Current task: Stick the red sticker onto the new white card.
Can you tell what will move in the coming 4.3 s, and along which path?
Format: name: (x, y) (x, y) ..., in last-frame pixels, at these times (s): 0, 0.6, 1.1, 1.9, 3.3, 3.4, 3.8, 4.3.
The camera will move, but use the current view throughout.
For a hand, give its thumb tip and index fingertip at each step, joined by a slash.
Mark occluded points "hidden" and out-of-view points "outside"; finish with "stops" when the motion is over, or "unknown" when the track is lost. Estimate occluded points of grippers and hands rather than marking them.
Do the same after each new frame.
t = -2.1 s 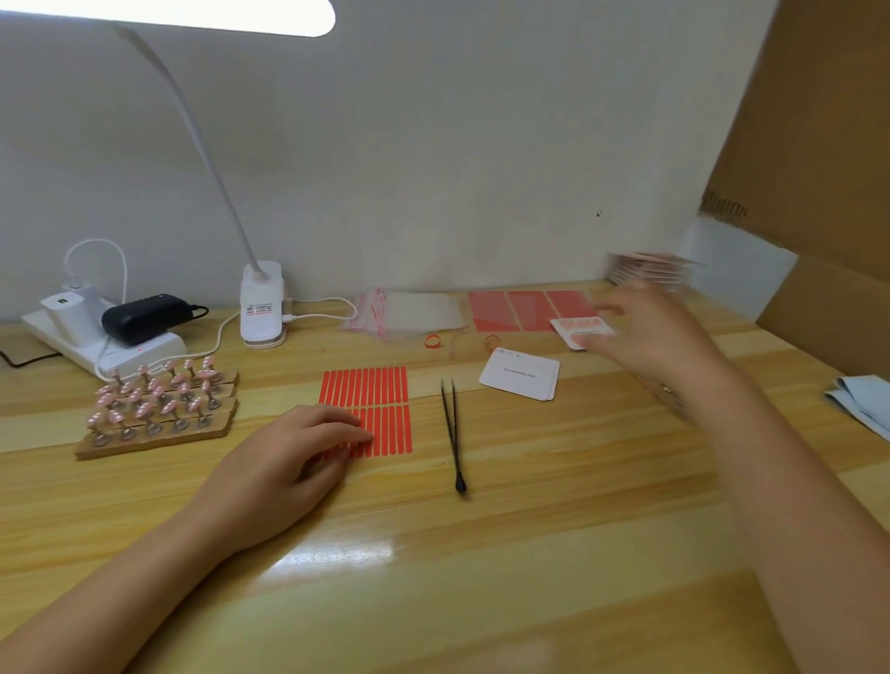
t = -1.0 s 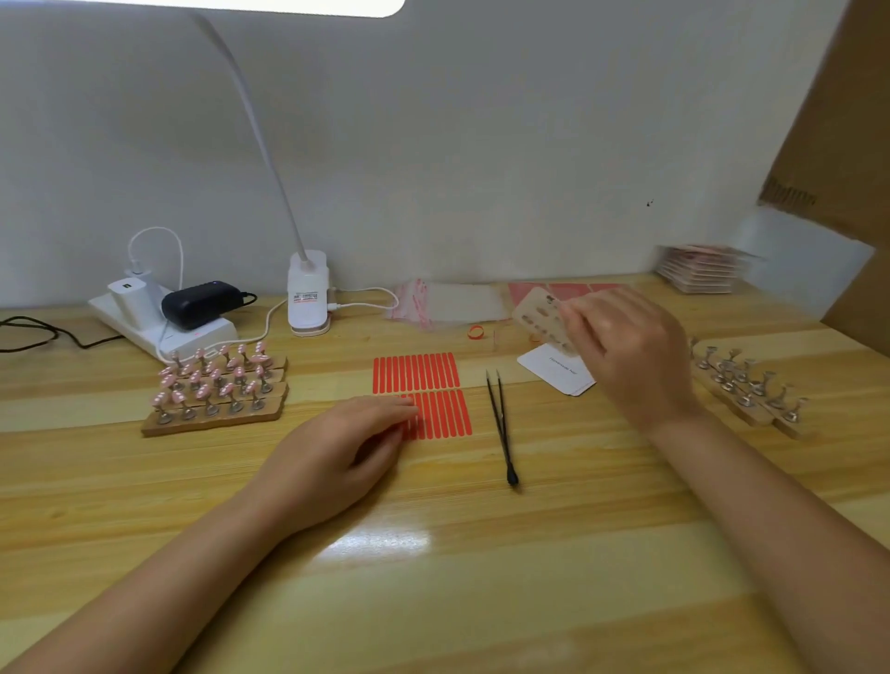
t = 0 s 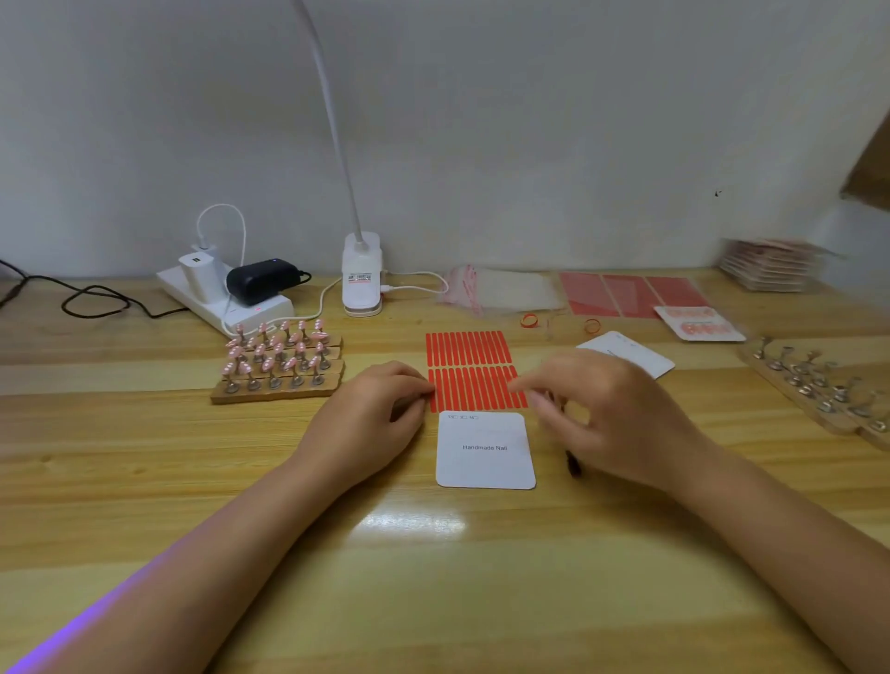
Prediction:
black tweezers: (569, 445) (570, 418) (505, 345) (498, 371) (567, 319) (570, 316) (578, 378) (538, 413)
red sticker strip: hidden hidden hidden hidden (489, 290) (495, 284) (487, 327) (473, 332)
left hand: (423, 390)/(440, 374) (426, 387)/(432, 363) (425, 389)/(431, 363) (426, 388)/(435, 353) (424, 381)/(433, 345) (423, 378)/(434, 352) (450, 338)/(459, 338) (452, 343)/(458, 346)
right hand: (528, 393)/(508, 389) (589, 385)/(582, 382) (447, 342)/(456, 336) (447, 369)/(449, 367) (513, 298)/(525, 298) (517, 292)/(529, 293) (513, 345)/(522, 351) (484, 377)/(483, 381)

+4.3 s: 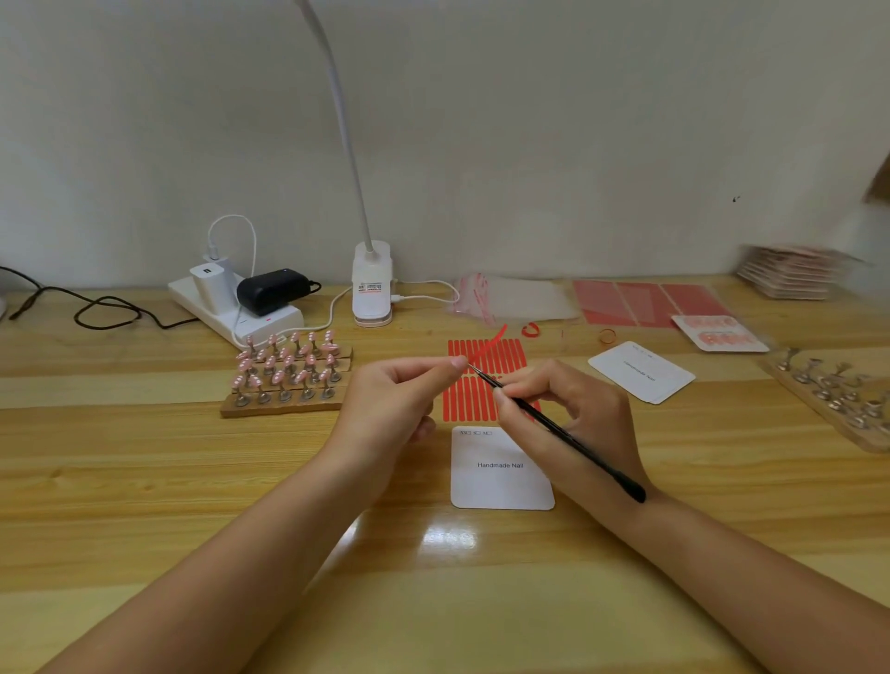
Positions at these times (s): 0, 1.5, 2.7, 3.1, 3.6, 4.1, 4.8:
black tweezers: (556, 431) (600, 396) (561, 446) (558, 448) (556, 448) (557, 450) (544, 452)
red sticker strip: (488, 346) (501, 386) (496, 446) (495, 447) (491, 447) (496, 449) (500, 449)
left hand: (466, 357)/(472, 360) (474, 381)/(470, 392) (470, 429)/(455, 447) (469, 434)/(454, 439) (459, 430)/(445, 449) (479, 452)/(497, 438) (483, 451)/(495, 443)
right hand: (499, 392)/(499, 396) (526, 373)/(559, 371) (525, 427)/(539, 427) (528, 435)/(538, 431) (524, 433)/(539, 435) (523, 432)/(537, 433) (536, 427)/(525, 422)

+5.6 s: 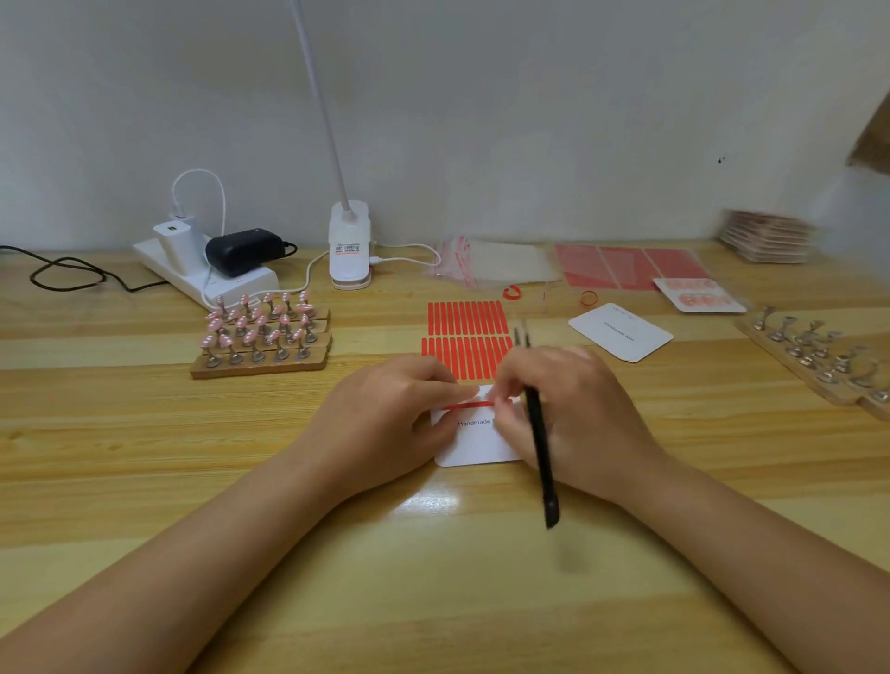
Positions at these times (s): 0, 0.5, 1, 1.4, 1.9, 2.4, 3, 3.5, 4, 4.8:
white Handmade Nail card: (480, 428) (480, 428) (483, 422) (477, 413) (488, 375) (492, 381) (479, 383) stops
black tweezers: (537, 428) (540, 434) (560, 405) (569, 382) (590, 363) (612, 393) (552, 415) (550, 421) (553, 411) (546, 421)
red sticker strip: (473, 404) (476, 406) (474, 402) (470, 389) (485, 350) (485, 354) (483, 354) (477, 354) stops
left hand: (463, 411)/(479, 397) (464, 421)/(446, 426) (464, 421)/(447, 399) (461, 396)/(451, 335) (445, 357)/(456, 363) (445, 364)/(457, 368) stops
right hand: (499, 400)/(502, 397) (506, 397)/(537, 411) (506, 379)/(519, 385) (506, 375)/(524, 355) (521, 342)/(550, 326) (572, 318)/(501, 316) (470, 389)/(468, 363) (473, 385)/(469, 378) (479, 376)/(471, 373) (475, 383)/(467, 378)

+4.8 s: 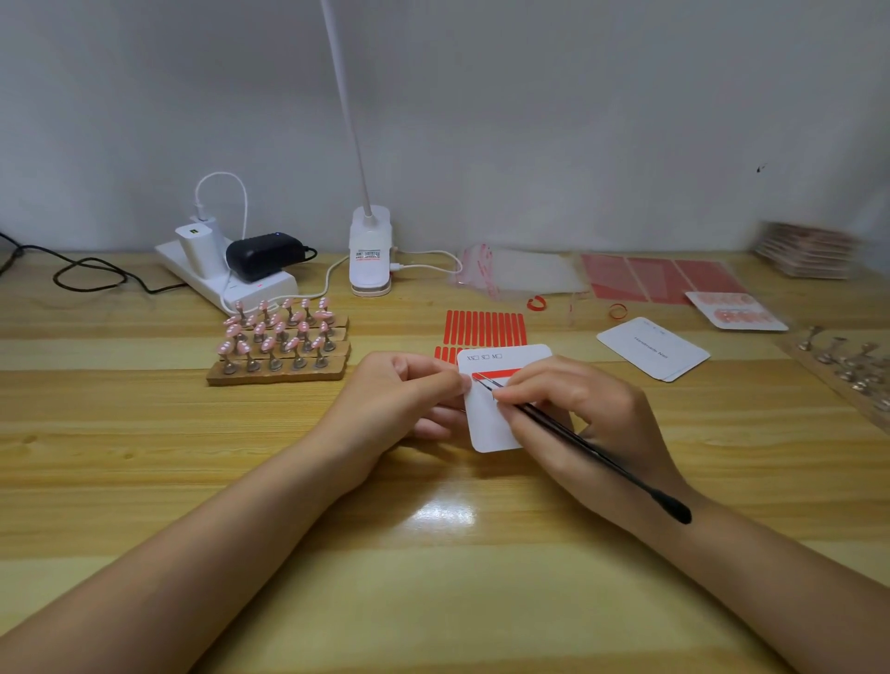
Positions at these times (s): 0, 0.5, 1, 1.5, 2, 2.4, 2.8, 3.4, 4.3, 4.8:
black tweezers: (580, 446) (576, 452) (580, 447) (590, 440) (644, 407) (680, 380) (694, 367) (672, 373) (735, 360) (634, 391)
red sticker strip: (501, 374) (501, 371) (502, 371) (499, 371) (524, 355) (558, 327) (605, 328) (595, 336) (604, 314) (604, 314)
left hand: (468, 380)/(478, 387) (468, 378)/(480, 386) (470, 378)/(479, 385) (467, 380)/(479, 385) (465, 375)/(475, 383) (455, 373)/(473, 374) (457, 377)/(475, 352) (448, 370)/(459, 314) (452, 352)/(470, 319) (349, 270)/(375, 248)
right hand: (503, 401)/(495, 396) (500, 406)/(494, 401) (503, 400)/(495, 395) (509, 394)/(498, 387) (550, 352)/(554, 357) (597, 324)/(603, 320) (612, 327)/(617, 324) (602, 338)/(605, 341) (675, 309)/(626, 300) (541, 323)/(557, 355)

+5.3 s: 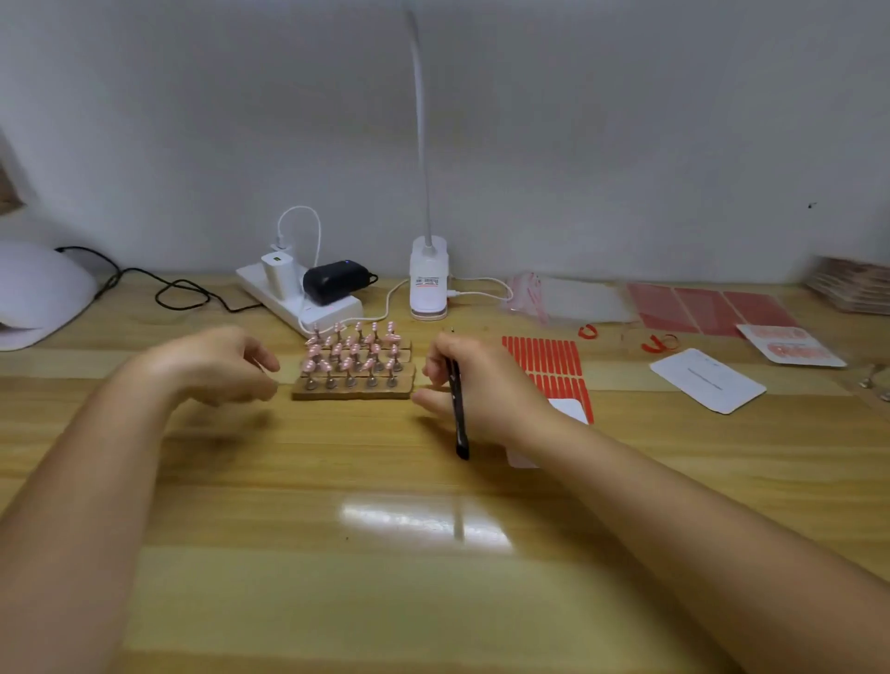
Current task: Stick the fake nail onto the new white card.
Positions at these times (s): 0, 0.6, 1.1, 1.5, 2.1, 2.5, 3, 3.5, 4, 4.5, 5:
black tweezers: (456, 399) (436, 398) (650, 383) (656, 406) (676, 402) (648, 409) (609, 373) stops
wooden holder with five nail stands: (350, 391) (345, 400) (542, 362) (557, 389) (562, 392) (560, 391) (558, 391) (532, 391) (538, 394) (551, 390) (544, 392)
pink fake nail: (309, 366) (317, 380) (506, 338) (505, 366) (507, 365) (504, 364) (507, 367) (506, 366) (503, 367) (519, 311) (551, 367)
left hand: (270, 392)/(279, 373) (313, 420)/(307, 402) (498, 364)/(484, 348) (504, 380)/(489, 366) (512, 376)/(501, 346) (518, 377)/(514, 375) (517, 375)/(516, 372) (512, 374)/(512, 373) (517, 374)/(516, 368) (517, 376)/(514, 372) (491, 366)/(497, 324)
right hand: (409, 393)/(432, 381) (394, 401)/(411, 384) (575, 378)/(607, 360) (582, 397)/(611, 384) (627, 374)/(618, 364) (626, 370)/(602, 359) (623, 352)/(605, 330) (498, 364)/(494, 351) (502, 361)/(490, 358) (512, 305)/(500, 314) (542, 377)/(544, 352)

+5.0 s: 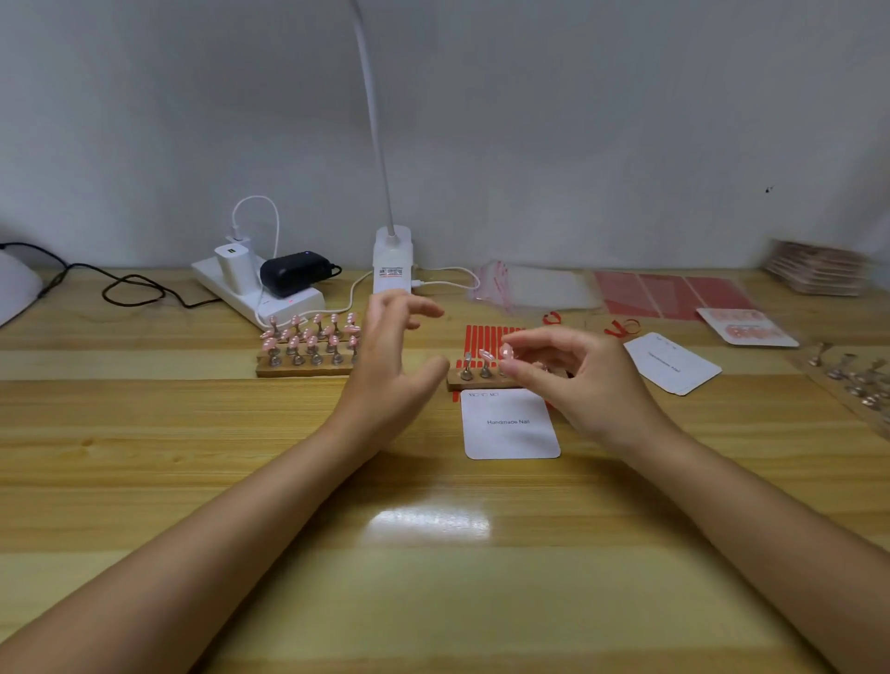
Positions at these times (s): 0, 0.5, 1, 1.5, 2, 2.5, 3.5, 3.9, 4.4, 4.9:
white Handmade Nail card: (509, 424) (502, 427) (505, 446) stops
pink fake nail: (506, 353) (503, 399) (503, 420) (488, 414) (483, 420) stops
left hand: (444, 353)/(450, 311) (504, 429)/(462, 394) (493, 430)/(482, 384) (499, 460)/(496, 398) (496, 463)/(485, 417) (494, 461)/(487, 412) (496, 460)/(500, 423) (496, 459)/(497, 422) (492, 363)/(484, 341) (502, 367)/(490, 372)
right hand: (496, 363)/(497, 337) (491, 407)/(490, 386) (486, 430)/(490, 410) (471, 424)/(467, 397) (469, 428)/(461, 403) (464, 431)/(463, 407) (487, 430)/(474, 412) (477, 424)/(474, 415) stops

